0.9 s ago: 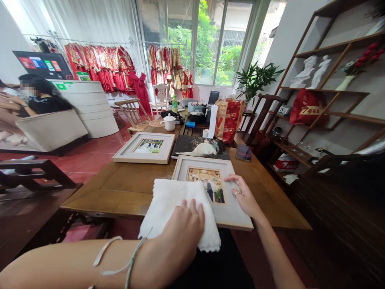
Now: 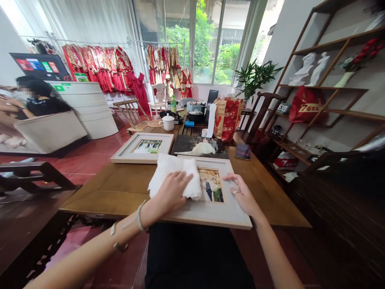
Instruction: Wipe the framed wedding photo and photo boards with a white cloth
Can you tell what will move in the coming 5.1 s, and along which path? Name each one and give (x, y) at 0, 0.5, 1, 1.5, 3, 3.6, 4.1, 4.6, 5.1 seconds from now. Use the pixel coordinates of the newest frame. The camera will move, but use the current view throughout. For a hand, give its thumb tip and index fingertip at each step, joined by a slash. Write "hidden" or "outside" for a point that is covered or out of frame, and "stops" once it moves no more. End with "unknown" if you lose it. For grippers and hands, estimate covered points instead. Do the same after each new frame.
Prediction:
white folded cloth: (174, 178) (174, 189) (180, 164) (183, 215) (198, 173) (204, 169) (209, 209) (182, 167) (176, 199)
left hand: (179, 196)/(192, 176) (179, 209)/(195, 187) (185, 180)/(196, 164) (180, 250)/(207, 208) (204, 185)/(214, 171) (211, 184)/(219, 173) (218, 233)/(231, 211) (190, 179)/(196, 164) (180, 223)/(196, 200)
right hand: (232, 190)/(226, 179) (231, 193)/(225, 182) (230, 192)/(223, 181) (228, 192)/(222, 181) (228, 189)/(223, 183) (228, 188)/(226, 182) (226, 187)/(227, 180) (227, 189)/(221, 187) (227, 188)/(217, 179)

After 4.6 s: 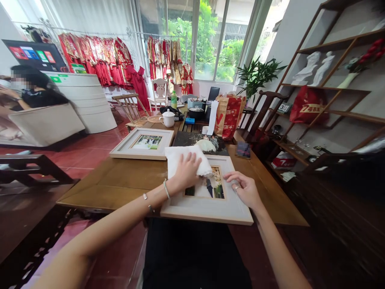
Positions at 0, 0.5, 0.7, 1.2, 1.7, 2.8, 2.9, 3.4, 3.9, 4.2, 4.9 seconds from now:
white folded cloth: (186, 162) (181, 195) (181, 201) (183, 162) (173, 213) (186, 213) (188, 210) (189, 161) (190, 173) (196, 211) (193, 165)
left hand: (194, 175)/(200, 160) (186, 221)/(202, 197) (186, 228)/(202, 202) (189, 173)/(197, 161) (177, 247)/(196, 210) (185, 246)/(218, 216) (187, 244)/(218, 212) (188, 174)/(198, 157) (194, 187)/(204, 174) (194, 242)/(214, 203) (203, 180)/(214, 164)
right hand: (234, 187)/(228, 184) (233, 186)/(223, 176) (231, 183)/(223, 171) (233, 183)/(221, 174) (234, 185)/(222, 175) (233, 184)/(221, 175) (233, 184)/(221, 175) (230, 183)/(219, 174) (234, 184)/(223, 174) (237, 184)/(225, 174) (232, 186)/(221, 174)

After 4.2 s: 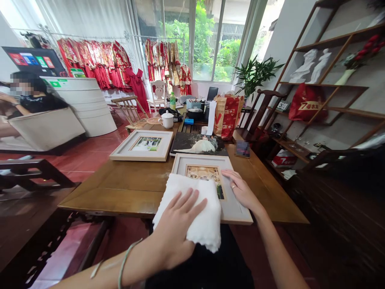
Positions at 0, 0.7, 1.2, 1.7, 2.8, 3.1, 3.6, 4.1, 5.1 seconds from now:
white folded cloth: (189, 210) (188, 166) (200, 207) (199, 158) (215, 218) (204, 194) (202, 169) (200, 206) (201, 209)
left hand: (187, 239)/(207, 202) (198, 180)/(208, 165) (206, 232)/(223, 204) (199, 170)/(215, 162) (226, 248)/(240, 220) (213, 213)/(221, 191) (211, 185)/(217, 170) (207, 230)/(221, 204) (208, 229)/(222, 206)
right hand: (231, 183)/(219, 174) (226, 185)/(216, 174) (226, 185)/(217, 174) (225, 187)/(223, 184) unknown

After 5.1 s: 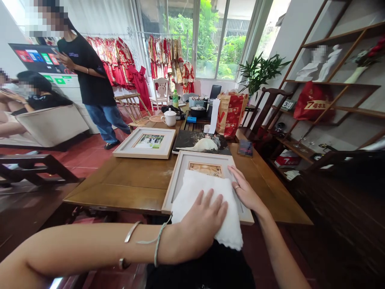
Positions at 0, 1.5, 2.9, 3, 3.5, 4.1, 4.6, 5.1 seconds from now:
white folded cloth: (206, 207) (183, 161) (181, 162) (183, 171) (189, 172) (192, 192) (193, 174) (201, 177)
left hand: (213, 228)/(228, 204) (182, 175)/(198, 160) (181, 174)/(192, 159) (182, 188)/(193, 170) (190, 189)/(198, 166) (197, 219)/(214, 190) (198, 191)/(209, 169) (207, 197)/(220, 178)

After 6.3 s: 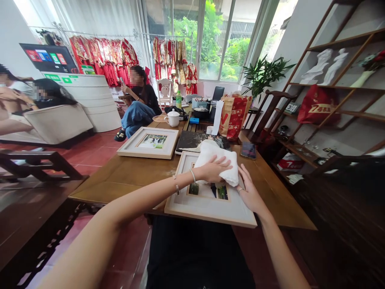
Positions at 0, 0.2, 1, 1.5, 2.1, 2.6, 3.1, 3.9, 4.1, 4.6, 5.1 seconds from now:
white folded cloth: (217, 162) (218, 175) (209, 172) (221, 206) (220, 155) (223, 200) (201, 156) (189, 183) (186, 157) (184, 192) (188, 159)
left hand: (218, 179)/(233, 168) (219, 191)/(234, 179) (216, 189)/(223, 170) (233, 228)/(239, 209) (219, 164)/(234, 161) (227, 218)/(239, 203) (209, 167)/(218, 155) (198, 195)/(206, 180) (191, 166)/(199, 154) (188, 214)/(202, 191) (191, 174)/(203, 160)
right hand: (234, 183)/(236, 166) (234, 185)/(236, 165) (237, 178)/(231, 168) (240, 181)/(233, 168) (240, 182)/(233, 172) (244, 183)/(236, 169) (241, 182)/(233, 168) (239, 183)/(231, 170) (239, 182)/(232, 169) (243, 181)/(236, 168) (242, 181)/(235, 169)

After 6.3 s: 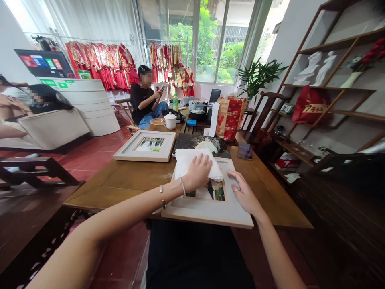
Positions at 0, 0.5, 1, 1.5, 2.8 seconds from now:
white folded cloth: (197, 164) (211, 208) (213, 199) (207, 158) (215, 158)
left hand: (203, 176)/(211, 162) (221, 232)/(232, 211) (224, 220)/(228, 193) (208, 170)/(222, 161) (213, 168)/(230, 163)

